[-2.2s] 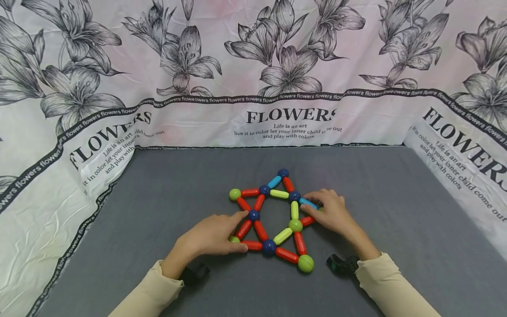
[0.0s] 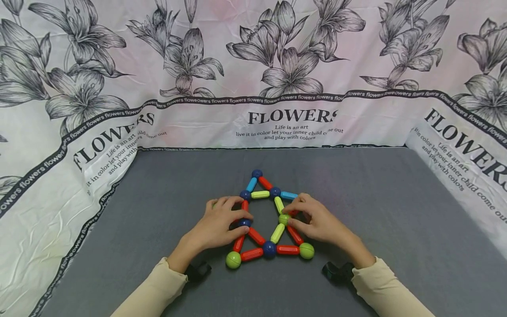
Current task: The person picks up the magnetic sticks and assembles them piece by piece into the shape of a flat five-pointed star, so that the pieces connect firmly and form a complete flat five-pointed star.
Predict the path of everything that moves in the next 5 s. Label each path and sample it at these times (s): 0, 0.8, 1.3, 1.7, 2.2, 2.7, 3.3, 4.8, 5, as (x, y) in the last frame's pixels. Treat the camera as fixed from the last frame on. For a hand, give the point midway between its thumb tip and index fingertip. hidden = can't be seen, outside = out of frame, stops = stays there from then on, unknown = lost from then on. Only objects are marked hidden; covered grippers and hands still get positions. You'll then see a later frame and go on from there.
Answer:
left hand: (255, 224) (254, 225) (251, 226) (250, 226) (249, 227) (229, 201) stops
right hand: (289, 216) (285, 221) (286, 222) (286, 223) (286, 222) (309, 194) (313, 206) (309, 212) (309, 212)

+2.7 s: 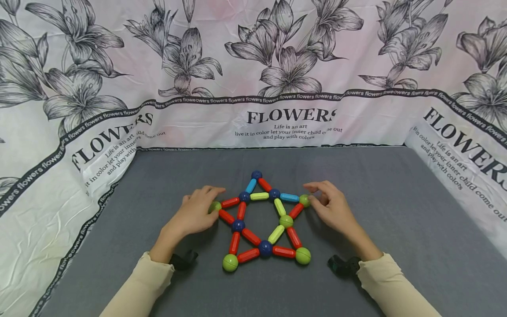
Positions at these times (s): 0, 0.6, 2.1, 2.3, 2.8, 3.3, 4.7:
colorful star of magnetic sticks and balls: (262, 217) (263, 218) (264, 221) (264, 221) (264, 224) (269, 228) (266, 217)
left hand: (228, 201) (225, 204) (228, 203) (228, 203) (231, 200) (245, 223) (236, 217)
right hand: (308, 194) (312, 205) (308, 212) (308, 212) (308, 215) (309, 225) (305, 224)

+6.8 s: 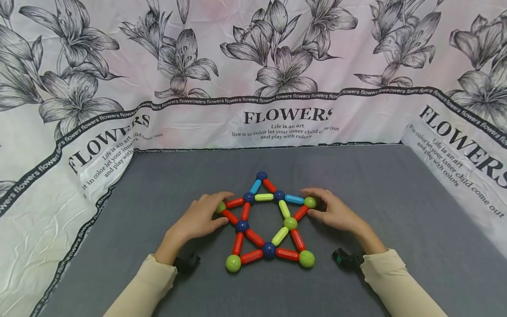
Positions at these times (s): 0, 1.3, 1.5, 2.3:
left hand: (236, 209) (228, 204) stops

